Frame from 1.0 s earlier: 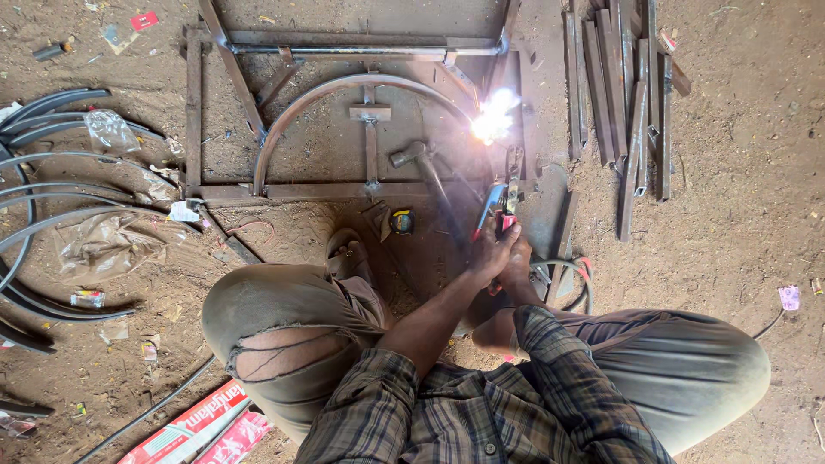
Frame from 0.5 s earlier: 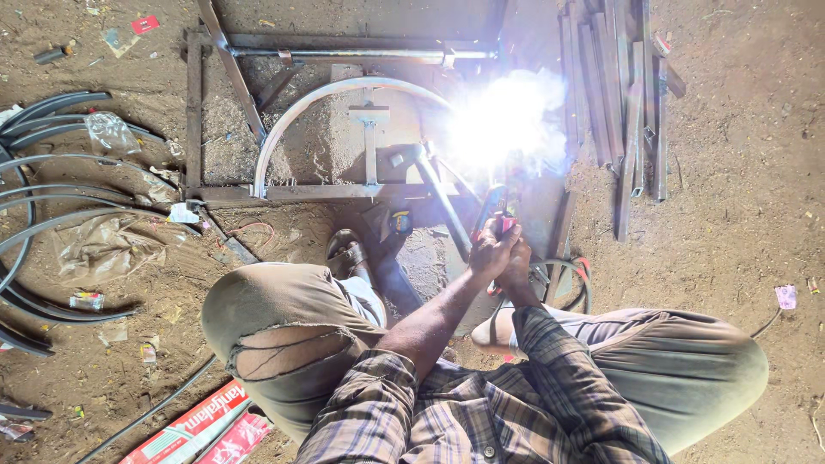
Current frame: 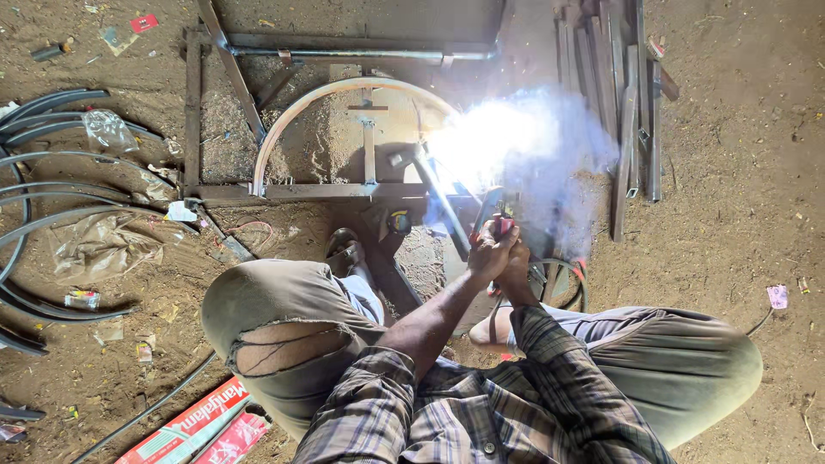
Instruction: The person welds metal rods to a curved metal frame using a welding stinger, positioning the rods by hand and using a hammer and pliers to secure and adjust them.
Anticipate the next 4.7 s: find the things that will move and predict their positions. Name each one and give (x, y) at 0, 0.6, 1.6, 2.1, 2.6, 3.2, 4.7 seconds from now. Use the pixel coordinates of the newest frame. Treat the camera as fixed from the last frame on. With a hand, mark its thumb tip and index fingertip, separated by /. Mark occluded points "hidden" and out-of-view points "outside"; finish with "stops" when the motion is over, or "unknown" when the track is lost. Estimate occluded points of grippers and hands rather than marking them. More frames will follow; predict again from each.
left hand: (516, 229)/(505, 226) (516, 229)/(503, 227) (511, 228)/(499, 217) (514, 229)/(502, 227) (514, 231)/(491, 213) (510, 233)/(497, 226) (510, 231)/(500, 226)

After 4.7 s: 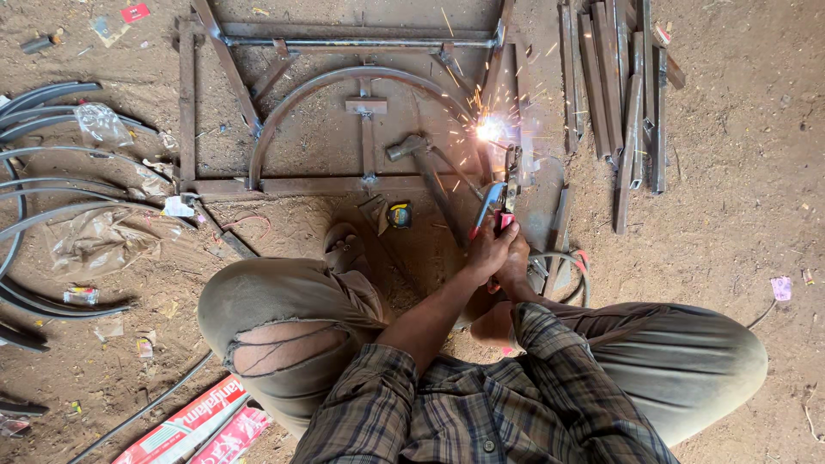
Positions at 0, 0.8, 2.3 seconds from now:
welding stinger with blue lever: (507, 201) (504, 197) (322, 162)
left hand: (517, 225)/(506, 220) (512, 223)/(499, 216) (336, 160)/(319, 181)
right hand: (494, 235)/(500, 233) (493, 231)/(500, 230) (351, 173)/(355, 179)

